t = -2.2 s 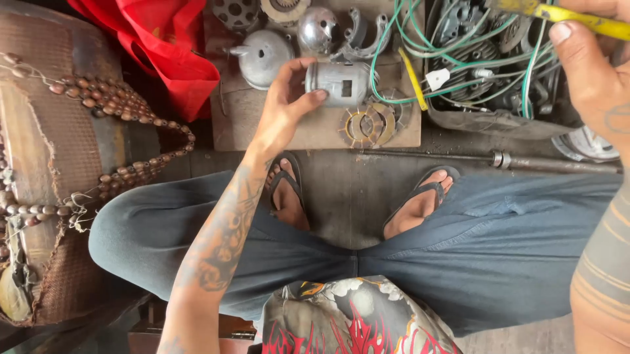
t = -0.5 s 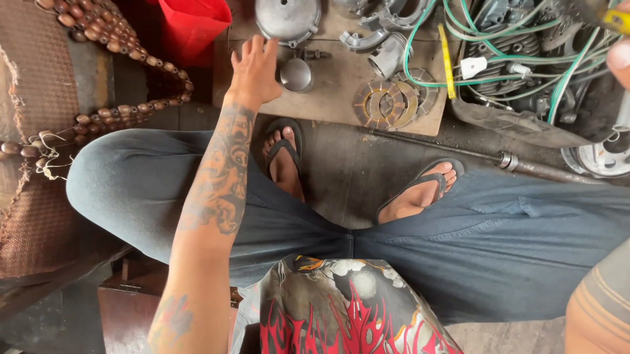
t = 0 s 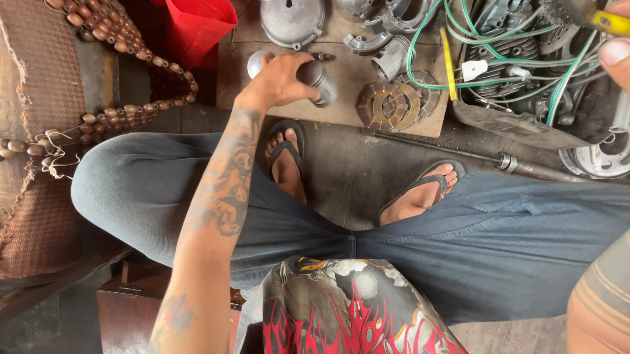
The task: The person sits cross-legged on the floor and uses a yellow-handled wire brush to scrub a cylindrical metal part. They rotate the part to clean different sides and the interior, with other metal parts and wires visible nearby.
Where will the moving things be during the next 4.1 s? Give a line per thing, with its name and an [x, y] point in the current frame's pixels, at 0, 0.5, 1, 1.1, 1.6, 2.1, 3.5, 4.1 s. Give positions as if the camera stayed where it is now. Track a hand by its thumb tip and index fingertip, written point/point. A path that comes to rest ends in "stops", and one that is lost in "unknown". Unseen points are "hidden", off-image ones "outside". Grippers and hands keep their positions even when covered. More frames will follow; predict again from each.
silver metal piston: [317, 83] [356, 75] [342, 86] [345, 87] [364, 81] [363, 66] [361, 89] [347, 74]
yellow-handled wire brush: hidden hidden [554, 88] [578, 110] [467, 120] [422, 89] [411, 125] [405, 98]
left hand: [317, 96]/[314, 60] [329, 98]/[363, 39] [284, 95]/[379, 38] [289, 96]/[377, 45] [333, 62]/[360, 71] [334, 42]/[341, 25] [346, 79]/[366, 59] [340, 59]/[363, 32]

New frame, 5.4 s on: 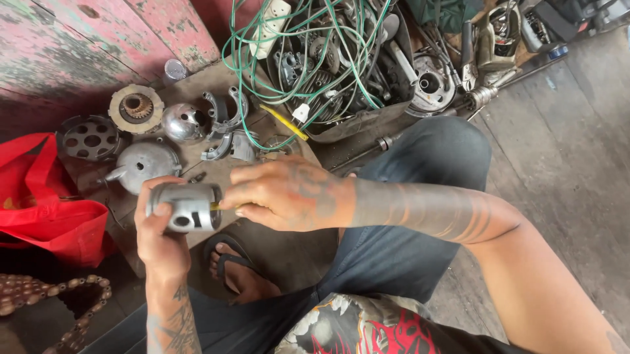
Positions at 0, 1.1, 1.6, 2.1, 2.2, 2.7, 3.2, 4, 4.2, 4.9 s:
silver metal piston: [187, 207] [165, 211] [169, 209] [170, 202] [163, 194] [117, 168] [149, 161] [140, 166] [141, 167] [123, 176]
yellow-handled wire brush: [217, 206] [216, 204] [228, 192] [236, 188] [226, 174] [159, 162] [168, 180] [181, 172] [172, 181] [166, 192]
left hand: [163, 208]/[178, 180] [140, 200]/[161, 181] [148, 215]/[157, 181] [187, 221]/[130, 164] [168, 216]/[115, 144] [69, 154]/[96, 133] [120, 145]/[132, 134] [110, 146]/[135, 136] [114, 150]/[137, 138] [97, 157]/[117, 152]
right hand: [240, 208]/[228, 208] [237, 204]/[219, 205] [248, 200]/[232, 194] [242, 188]/[225, 187] [236, 178]/[216, 179] [181, 166]/[165, 164] [193, 185]/[178, 181] [203, 175]/[188, 171] [195, 187]/[174, 184] [203, 192]/[185, 188]

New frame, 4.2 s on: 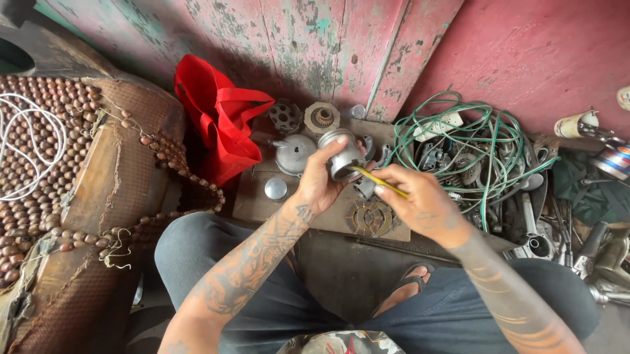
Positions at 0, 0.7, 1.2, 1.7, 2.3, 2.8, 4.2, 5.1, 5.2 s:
silver metal piston: [343, 155] [333, 153] [337, 160] [329, 153] [337, 156] [337, 159] [337, 154] [359, 162] [365, 167]
yellow-handled wire brush: [369, 175] [360, 178] [360, 183] [360, 184] [367, 181] [372, 185] [476, 175] [384, 190] [383, 190]
left hand: [346, 138]/[351, 139] [340, 136]/[335, 139] [344, 142]/[342, 144] [334, 135]/[335, 137] [340, 143]/[350, 137] [334, 149]/[353, 137] [310, 144]/[357, 143] [354, 151]/[358, 150] [359, 155]/[366, 156]
right hand: [379, 187]/[367, 177] [382, 193]/[372, 183] [375, 197]/[363, 189] [380, 197]/[370, 188] [379, 191]/[366, 181] [383, 198]/[371, 189] [529, 200]/[509, 179] [414, 211]/[400, 196] [411, 210]/[391, 194]

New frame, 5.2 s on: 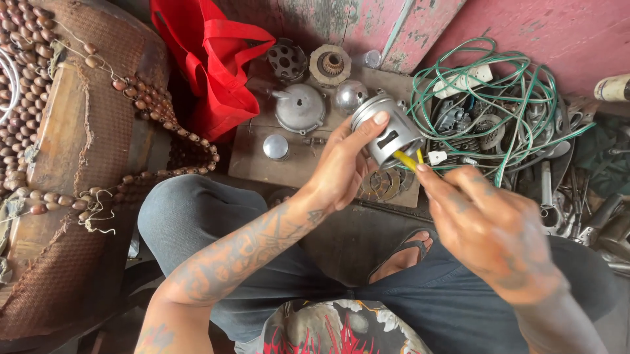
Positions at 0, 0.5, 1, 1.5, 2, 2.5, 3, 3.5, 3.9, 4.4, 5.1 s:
silver metal piston: [387, 131] [390, 141] [378, 117] [367, 113] [348, 107] [322, 88] [372, 135] [372, 140] [404, 172] [419, 179] [412, 184]
yellow-handled wire brush: [408, 161] [403, 170] [419, 165] [418, 168] [450, 181] [414, 188] [394, 173] [551, 127] [489, 175] [478, 176] [492, 164]
left hand: [382, 116]/[388, 117] [387, 120]/[394, 128] [373, 101]/[382, 109] [362, 98]/[361, 95] [317, 99]/[365, 66] [290, 80]/[332, 56] [350, 133]/[377, 90] [377, 164]/[365, 81] [400, 198]/[408, 142] [417, 204]/[437, 153] [409, 203]/[431, 158]
right hand: [438, 187]/[418, 166] [438, 202]/[412, 181] [443, 200]/[434, 177] [483, 214]/[447, 195] [504, 213]/[490, 186] [453, 216]/[439, 193] [415, 205]/[405, 180] [583, 156]/[573, 117] [527, 161]/[495, 148] [495, 170]/[486, 156] [516, 157]/[518, 143]

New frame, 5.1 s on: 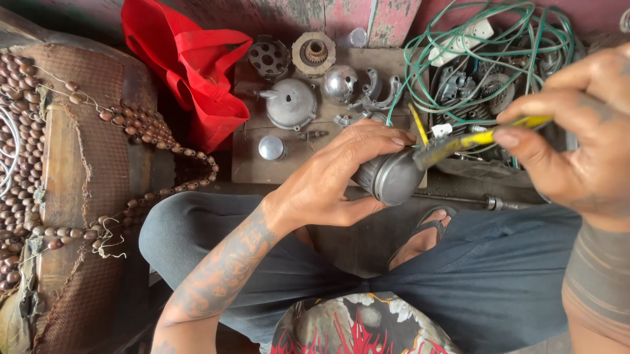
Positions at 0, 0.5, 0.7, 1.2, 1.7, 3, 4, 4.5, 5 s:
silver metal piston: [388, 175] [394, 177] [394, 175] [387, 174] [388, 170] [376, 164] [383, 176] [387, 180] [388, 183]
yellow-handled wire brush: [475, 140] [445, 175] [436, 182] [466, 139] [425, 195] [462, 157] [470, 147] [438, 197] [474, 145]
left hand: [391, 194]/[400, 145] [392, 199]/[406, 156] [390, 198]/[406, 154] [394, 197]/[400, 145] [384, 197]/[390, 151] [389, 210]/[366, 135] [394, 218]/[376, 147] [392, 215]/[383, 152] [398, 224]/[386, 157]
right hand: [498, 129]/[502, 111] [451, 171]/[460, 150] [443, 183]/[455, 157] [481, 133]/[485, 114] [431, 190]/[439, 166] [480, 144]/[467, 130] [486, 134]/[477, 122] [451, 194]/[446, 165] [491, 135]/[482, 118]

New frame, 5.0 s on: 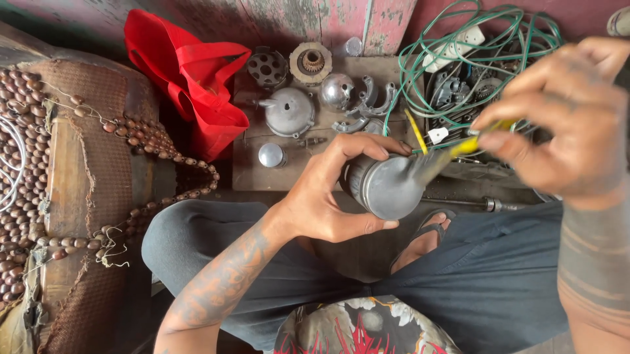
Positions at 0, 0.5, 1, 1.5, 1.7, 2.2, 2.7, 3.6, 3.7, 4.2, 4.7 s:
silver metal piston: [384, 185] [391, 187] [392, 191] [389, 198] [387, 198] [393, 197] [385, 189] [377, 179] [379, 176] [383, 185] [385, 186]
yellow-handled wire brush: [467, 147] [419, 206] [450, 150] [420, 194] [422, 193] [455, 156] [433, 199] [430, 185] [443, 154] [433, 196] [468, 135]
left hand: [395, 225]/[381, 159] [399, 216]/[393, 167] [394, 227]/[396, 160] [402, 229]/[404, 165] [396, 233]/[398, 169] [396, 230]/[401, 160] [390, 229]/[399, 159] [367, 170]/[391, 152] [370, 167]/[390, 152] [372, 170]/[384, 153] [375, 168]/[385, 157]
right hand: [482, 136]/[473, 121] [423, 207]/[427, 179] [461, 149]/[466, 128] [423, 193]/[432, 174] [426, 190]/[436, 170] [463, 146]/[465, 131] [444, 191]/[439, 173] [442, 177]/[437, 168] [455, 142]/[454, 139] [426, 191]/[450, 179] [443, 151]/[475, 130]

